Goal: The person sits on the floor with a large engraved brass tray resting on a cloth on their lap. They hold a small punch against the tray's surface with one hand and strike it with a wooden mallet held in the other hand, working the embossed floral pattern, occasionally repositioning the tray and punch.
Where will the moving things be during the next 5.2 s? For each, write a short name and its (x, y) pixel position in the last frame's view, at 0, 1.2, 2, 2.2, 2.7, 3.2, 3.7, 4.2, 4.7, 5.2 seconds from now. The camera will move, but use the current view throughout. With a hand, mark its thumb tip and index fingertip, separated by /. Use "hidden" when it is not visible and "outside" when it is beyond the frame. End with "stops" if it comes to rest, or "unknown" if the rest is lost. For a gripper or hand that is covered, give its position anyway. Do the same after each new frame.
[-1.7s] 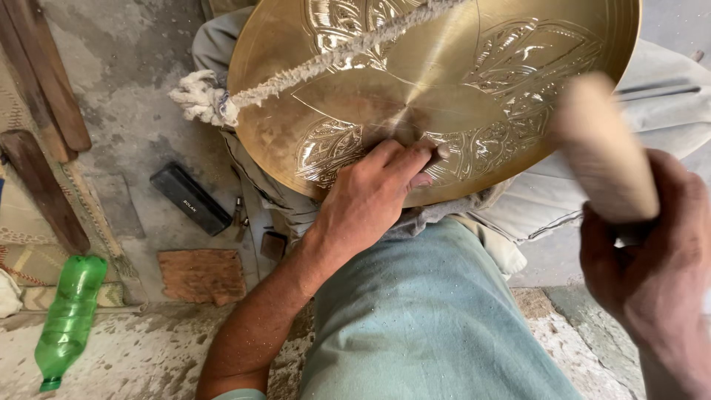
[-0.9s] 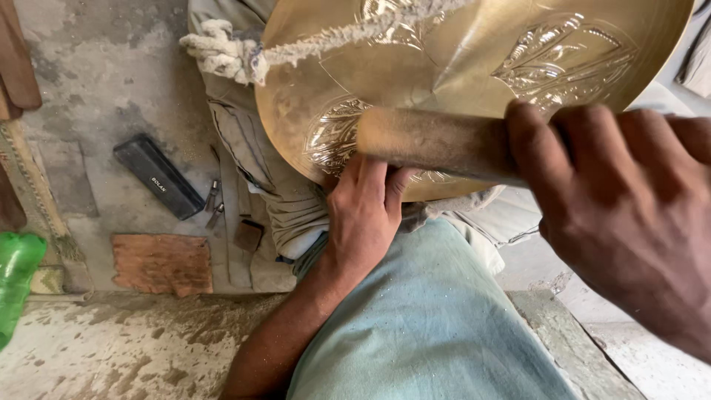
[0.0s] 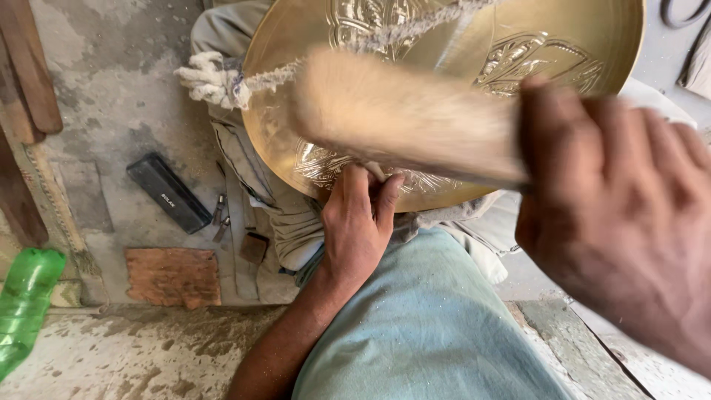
wooden mallet: (455, 124) (559, 206) (521, 132) (484, 109) (527, 137) (508, 247) (532, 217) (535, 195) (566, 178) (517, 223)
small engraving punch: (375, 171) (430, 162) (373, 172) (370, 173) (386, 162) (418, 191) (402, 161) (405, 159) (390, 157) (429, 173)
left hand: (399, 178)/(375, 171) (419, 189)/(424, 160) (400, 180)/(378, 181) (397, 182)/(373, 175) (405, 185)/(393, 159) (413, 206)/(428, 179) (403, 186)/(407, 155) (404, 186)/(409, 161) (399, 184)/(392, 156) (401, 191)/(422, 174)
right hand: (536, 165)/(524, 89) (564, 225)/(587, 179) (600, 162)/(556, 96) (573, 156)/(547, 68) (563, 200)/(574, 122) (519, 271)/(537, 227) (539, 249)/(573, 204) (539, 232)/(579, 174) (530, 225)/(579, 174) (491, 258)/(523, 220)

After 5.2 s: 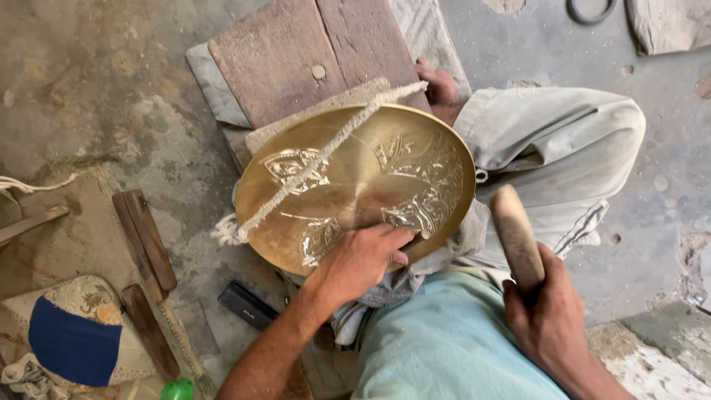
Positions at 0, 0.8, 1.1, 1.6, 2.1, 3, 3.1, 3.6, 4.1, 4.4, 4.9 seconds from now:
wooden mallet: (519, 244) (554, 231) (515, 257) (523, 242) (563, 200) (578, 190) (578, 191) (582, 192) (550, 202) (511, 184) (402, 215)
small engraving punch: (416, 232) (420, 231) (430, 247) (408, 245) (294, 325) (285, 321) (284, 321) (279, 319) (371, 239) (372, 234) (378, 229)
left hand: (399, 254)/(410, 235) (415, 252)/(421, 224) (403, 258)/(420, 250) (392, 255)/(404, 240) (296, 291)/(283, 291) (298, 285)/(307, 272) (303, 285)/(309, 275) (267, 301)/(270, 301) (385, 239)/(376, 236) (389, 233)/(365, 223) (393, 240)/(384, 236)
right hand: (512, 285)/(522, 240) (534, 262)/(558, 229) (511, 270)/(521, 237) (520, 260)/(525, 225) (526, 180)/(545, 167) (533, 184)/(549, 178) (532, 184)/(548, 179) (531, 189)/(553, 173) (575, 238)/(578, 168) (586, 203)/(525, 149) (445, 205)/(393, 167)

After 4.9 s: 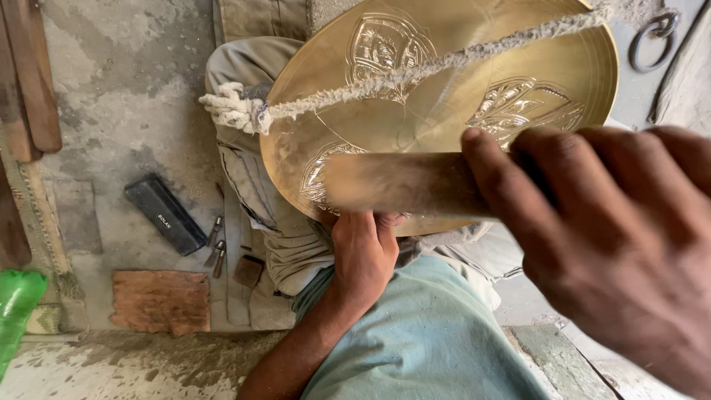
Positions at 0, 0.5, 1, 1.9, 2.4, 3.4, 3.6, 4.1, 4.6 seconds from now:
wooden mallet: (467, 186) (513, 191) (560, 137) (538, 243) (512, 273) (541, 221) (529, 169) (467, 170) (523, 167)
small engraving punch: (383, 185) (390, 182) (396, 179) (446, 197) (459, 233) (437, 184) (412, 180) (396, 184) (380, 188)
left hand: (397, 204)/(389, 195) (411, 203)/(404, 180) (409, 202)/(394, 172) (430, 216)/(441, 187) (428, 237)/(458, 230) (422, 212)/(438, 183) (416, 200)/(413, 175) (397, 198)/(380, 182) (398, 198)/(383, 197)
right hand: (523, 196)/(494, 125) (581, 212)/(551, 141) (602, 196)/(628, 109) (543, 282)/(582, 236) (510, 288)/(537, 259) (550, 247)/(576, 201) (564, 220)/(573, 155) (532, 177)/(499, 116) (599, 185)/(541, 123)

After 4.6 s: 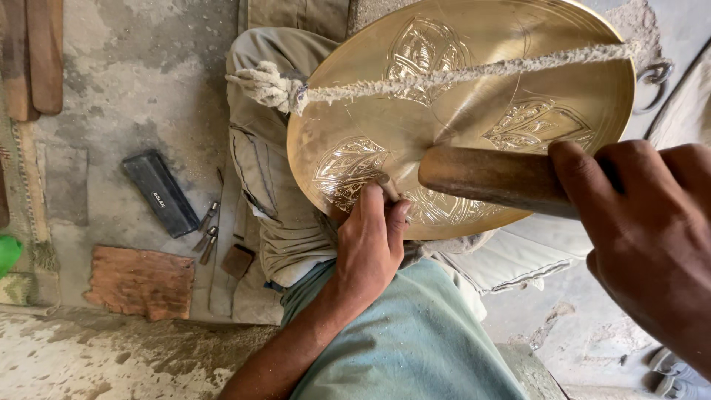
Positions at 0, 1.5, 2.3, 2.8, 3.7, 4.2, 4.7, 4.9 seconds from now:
wooden mallet: (533, 183) (493, 171) (555, 156) (521, 171) (546, 173) (556, 188) (649, 221) (596, 236)
small engraving punch: (390, 190) hidden (395, 190) hidden hidden hidden (261, 176) (169, 203)
left hand: (407, 202)/(391, 199) (395, 216)/(386, 212) (416, 201)/(393, 175) (429, 200)/(417, 183) (434, 202)/(423, 186) (441, 207)/(450, 181) (278, 178)/(262, 156) (187, 193)/(163, 183)
right hand: (602, 208)/(556, 144) (443, 164)/(443, 121) (631, 165)/(588, 106) (592, 182)/(554, 118) (612, 190)/(587, 125) (619, 223)/(605, 144) (597, 228)/(633, 214) (563, 215)/(579, 221)

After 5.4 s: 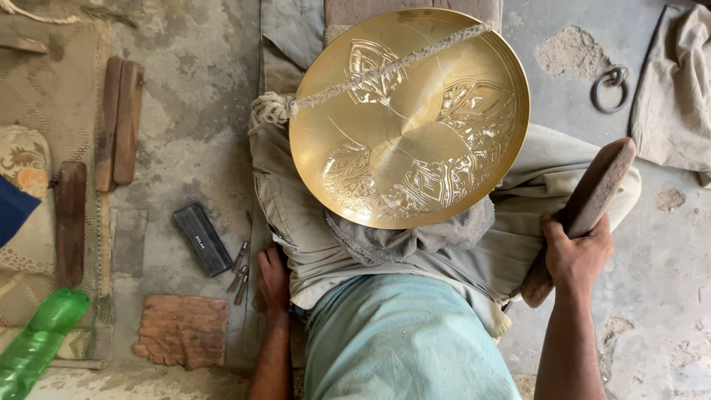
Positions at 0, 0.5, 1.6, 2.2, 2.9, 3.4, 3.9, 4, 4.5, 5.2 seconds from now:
wooden mallet: (581, 217) (576, 221) (595, 156) (576, 154) (555, 177) (561, 205) (561, 189) (538, 216) (537, 220) (547, 181)
small engraving punch: (214, 230) (220, 233) (462, 180) (456, 183) (457, 188) (444, 194) (453, 195) (447, 198) (450, 200) (370, 200)
left hand: (287, 241)/(275, 225) (221, 223)/(210, 218) (465, 206)/(459, 177) (461, 206)/(455, 184) (459, 211)/(455, 185) (448, 216)/(442, 191) (446, 220)/(448, 194) (445, 221)/(447, 194) (445, 222)/(449, 196) (394, 206)/(381, 202)
right hand: (548, 211)/(572, 207) (545, 213)/(570, 214) (625, 186)/(630, 129) (610, 210)/(616, 155) (596, 218)/(598, 168) (610, 231)/(605, 183) (588, 229)/(594, 184) (587, 242)/(571, 201) (569, 251)/(575, 203) (586, 202)/(574, 155)

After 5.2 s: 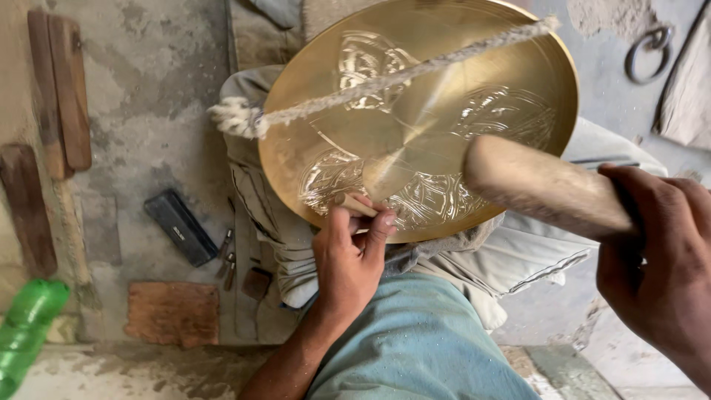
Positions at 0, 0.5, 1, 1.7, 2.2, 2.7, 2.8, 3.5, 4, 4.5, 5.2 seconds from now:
wooden mallet: (572, 197) (478, 147) (443, 148) (432, 140) (446, 146) (477, 156) (448, 161) (462, 172) (454, 135) (443, 145) (402, 114)
small engraving punch: (360, 207) (374, 202) (384, 207) (385, 200) (381, 201) (390, 208) (389, 208) (381, 203) (376, 200) stops
left hand: (388, 215)/(373, 208) (405, 208)/(388, 206) (406, 205)/(388, 200) (413, 207)/(395, 211) (410, 207)/(394, 207) (408, 208)/(390, 204) (408, 208)/(391, 202) (396, 213)/(383, 213) (404, 206)/(385, 207) stops
right hand: (615, 225)/(612, 171) (522, 144)/(493, 96) (442, 145)/(421, 115) (453, 132)/(432, 98) (450, 141)/(444, 104) (481, 159)/(480, 128) (475, 160)/(452, 127) (497, 168)/(462, 121) (503, 141)/(463, 88) (449, 135)/(438, 96) (465, 126)/(443, 78)

